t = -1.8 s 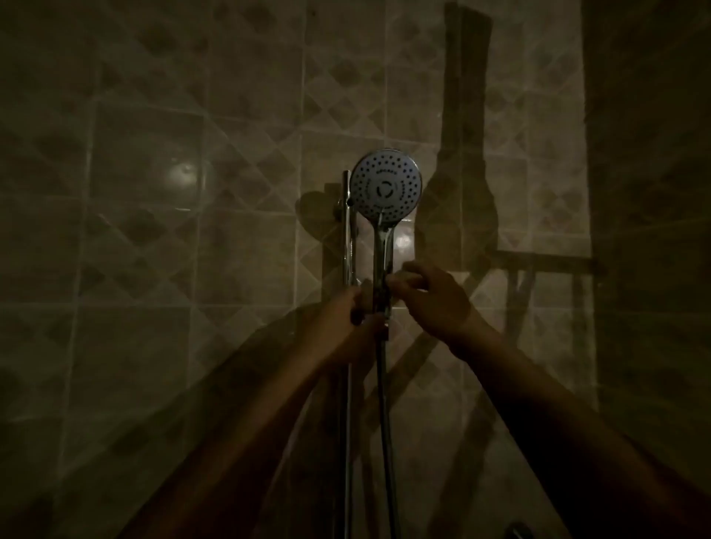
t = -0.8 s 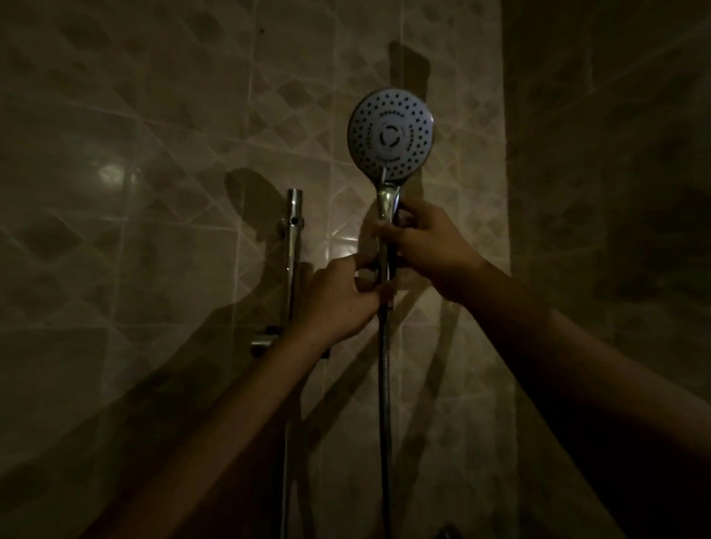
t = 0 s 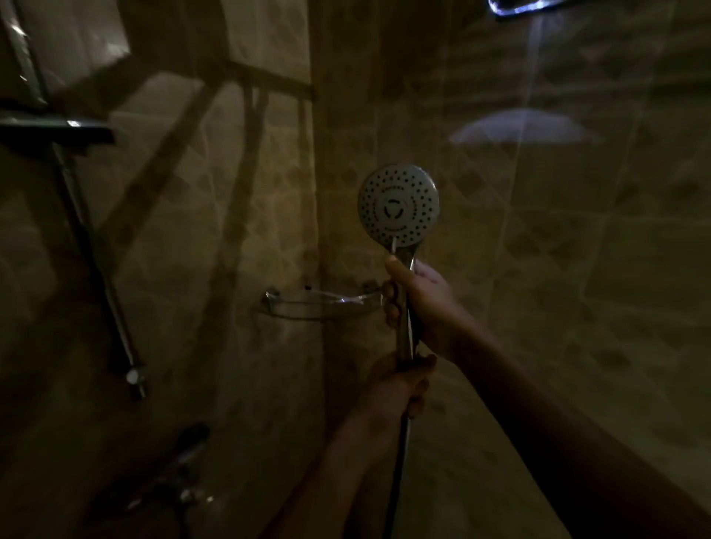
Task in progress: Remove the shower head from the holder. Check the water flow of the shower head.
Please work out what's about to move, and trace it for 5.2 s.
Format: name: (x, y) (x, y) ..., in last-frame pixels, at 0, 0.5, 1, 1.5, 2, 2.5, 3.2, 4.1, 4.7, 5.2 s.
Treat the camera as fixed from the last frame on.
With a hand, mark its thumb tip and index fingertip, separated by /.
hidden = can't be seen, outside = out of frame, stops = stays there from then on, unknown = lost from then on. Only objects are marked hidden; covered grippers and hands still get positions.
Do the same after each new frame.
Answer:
chrome handheld shower head: (401, 242) (480, 345) (485, 365) (499, 362) (475, 359) (474, 354) (478, 349) (477, 350) (484, 355) (479, 355)
flexible metal shower hose: (398, 478) outside outside outside outside outside outside outside outside outside
left hand: (437, 365)/(424, 377) (517, 468)/(507, 487) (537, 469)/(515, 474) (532, 467)/(526, 474) (511, 458)/(496, 460) (510, 453)/(499, 465) (511, 449)/(492, 446) (530, 453)/(490, 451) (532, 453)/(487, 452) (510, 454)/(485, 459)
right hand: (385, 261)/(388, 279) (448, 358)/(475, 385) (484, 405)/(480, 410) (491, 407)/(520, 412) (478, 403)/(475, 385) (479, 390)/(470, 381) (480, 391)/(484, 386) (489, 393)/(475, 378) (490, 398)/(488, 390) (488, 404)/(494, 397)

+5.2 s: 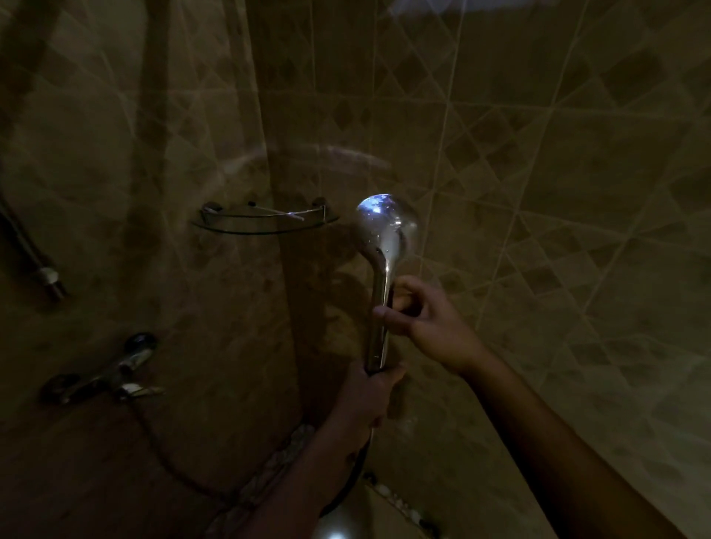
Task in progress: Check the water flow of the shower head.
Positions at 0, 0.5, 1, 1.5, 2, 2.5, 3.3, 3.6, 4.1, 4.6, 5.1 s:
chrome handheld shower head: (384, 267) (376, 273) (387, 272) (389, 279) (387, 273) (385, 274) (396, 276) (389, 279) (391, 283) (394, 275) (388, 278)
flexible metal shower hose: (342, 496) (350, 499) (349, 503) (353, 506) (354, 504) (359, 500) (357, 503) (360, 505) (360, 501) (360, 496) (355, 496)
left hand: (405, 361)/(387, 367) (405, 371)/(400, 383) (406, 370)/(397, 375) (412, 374)/(391, 375) (422, 370)/(397, 368) (416, 377)/(402, 382) (419, 379)/(396, 379) (420, 379)/(398, 381) (418, 380)/(397, 379) (417, 377)/(411, 376) (413, 370)/(396, 373)
right hand: (375, 311)/(387, 306) (382, 314)/(368, 296) (385, 307)/(376, 297) (380, 320)/(384, 323) (371, 318)/(392, 320) (385, 319)/(379, 302) (388, 315)/(388, 315) (373, 321)/(386, 321) (384, 320)/(396, 324) (391, 311)/(392, 319) (385, 311)/(379, 310)

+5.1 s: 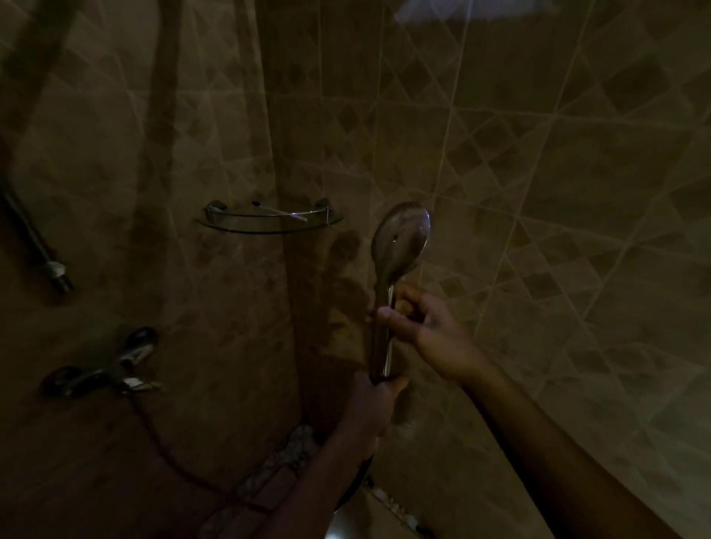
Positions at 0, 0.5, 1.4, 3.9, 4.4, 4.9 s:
chrome handheld shower head: (388, 279) (394, 276) (387, 270) hidden (276, 365) (192, 263)
flexible metal shower hose: (349, 496) (342, 490) (335, 473) (187, 500) stops
right hand: (383, 312)/(377, 310) (377, 316)/(380, 303) (378, 301)/(371, 287) unknown

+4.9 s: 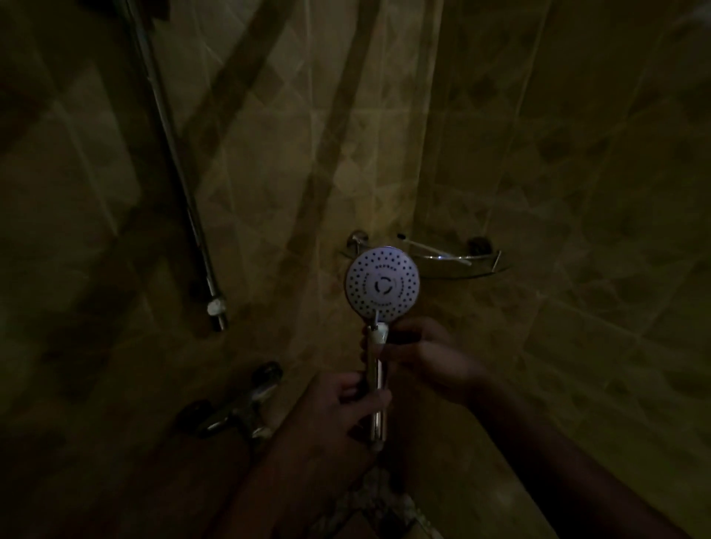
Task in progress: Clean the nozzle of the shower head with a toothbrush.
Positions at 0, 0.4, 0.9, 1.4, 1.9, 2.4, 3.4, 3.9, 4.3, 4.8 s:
chrome handheld shower head: (379, 325) (380, 273) (399, 261) (400, 267) (412, 334) (452, 467) outside outside outside outside
white toothbrush with dark bristles: (434, 250) (434, 250) (439, 250) (442, 216) (473, 282) (510, 468) outside outside outside outside
left hand: (385, 396)/(389, 395) (390, 339)/(392, 345) (413, 319)/(416, 321) (422, 328)/(418, 318) (444, 402)/(432, 359) (455, 507)/(454, 504) outside outside outside outside
right hand: (378, 349)/(367, 340) (407, 296)/(387, 290) (447, 251)/(449, 247) (453, 236)/(450, 232) (489, 303)/(484, 309) (522, 474)/(522, 498) outside outside outside outside

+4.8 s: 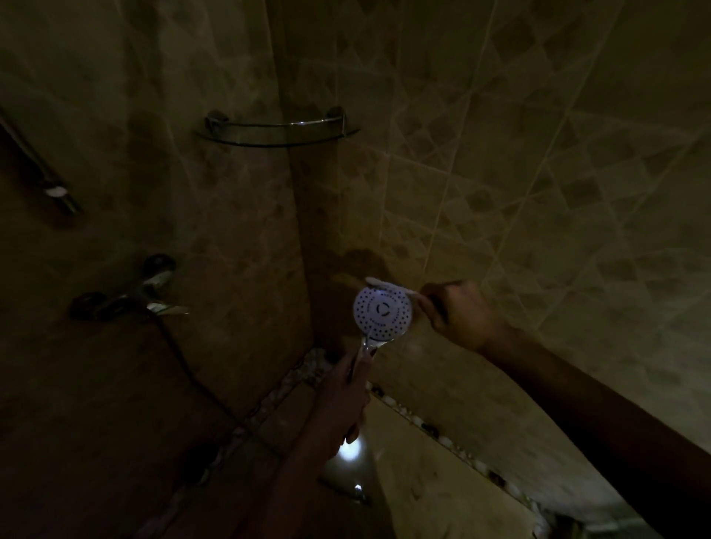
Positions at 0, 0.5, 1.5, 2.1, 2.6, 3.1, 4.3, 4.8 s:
chrome handheld shower head: (374, 342) (371, 344) (369, 335) (369, 332) (371, 325) (371, 322) (366, 324) (365, 326)
white toothbrush with dark bristles: (402, 290) (405, 285) (389, 330) (408, 281) (402, 307) (396, 308) (405, 294) (422, 278)
left hand: (366, 352)/(377, 358) (364, 356)/(372, 360) (364, 349)/(374, 354) (364, 346)/(372, 356) (367, 338)/(376, 344) (369, 333)/(378, 348) (364, 339)/(372, 362) (363, 339)/(371, 362)
right hand: (416, 291)/(429, 308) (417, 290)/(423, 302) (406, 325)/(413, 335) (420, 286)/(423, 301) (413, 306)/(417, 317) (410, 308)/(423, 324) (421, 293)/(425, 310) (436, 285)/(431, 295)

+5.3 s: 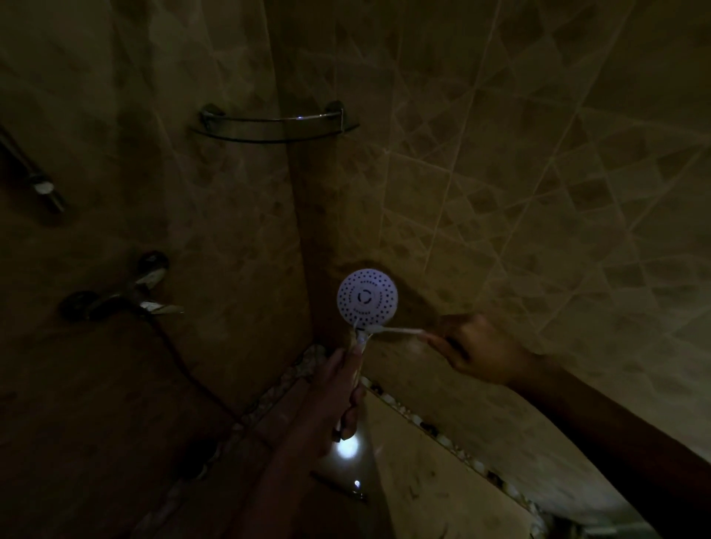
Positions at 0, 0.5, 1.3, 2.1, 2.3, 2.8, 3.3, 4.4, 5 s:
chrome handheld shower head: (362, 329) (356, 328) (358, 335) (351, 333) (342, 333) (315, 324) (290, 318) (238, 221) (230, 195)
white toothbrush with dark bristles: (403, 330) (428, 288) (400, 309) (391, 302) (378, 313) (358, 266) (308, 293) (268, 74) (279, 116)
left hand: (360, 344)/(367, 372) (355, 341)/(363, 368) (356, 349)/(357, 375) (346, 348)/(347, 375) (337, 348)/(340, 372) (311, 341)/(318, 356) (284, 332)/(293, 340) (239, 238)/(251, 244) (232, 206)/(245, 215)
right hand: (424, 334)/(423, 342) (440, 297)/(440, 310) (420, 313)/(422, 326) (405, 304)/(413, 315) (390, 313)/(393, 321) (372, 278)/(378, 287) (323, 295)/(325, 298) (288, 89)/(287, 97) (289, 119)/(296, 112)

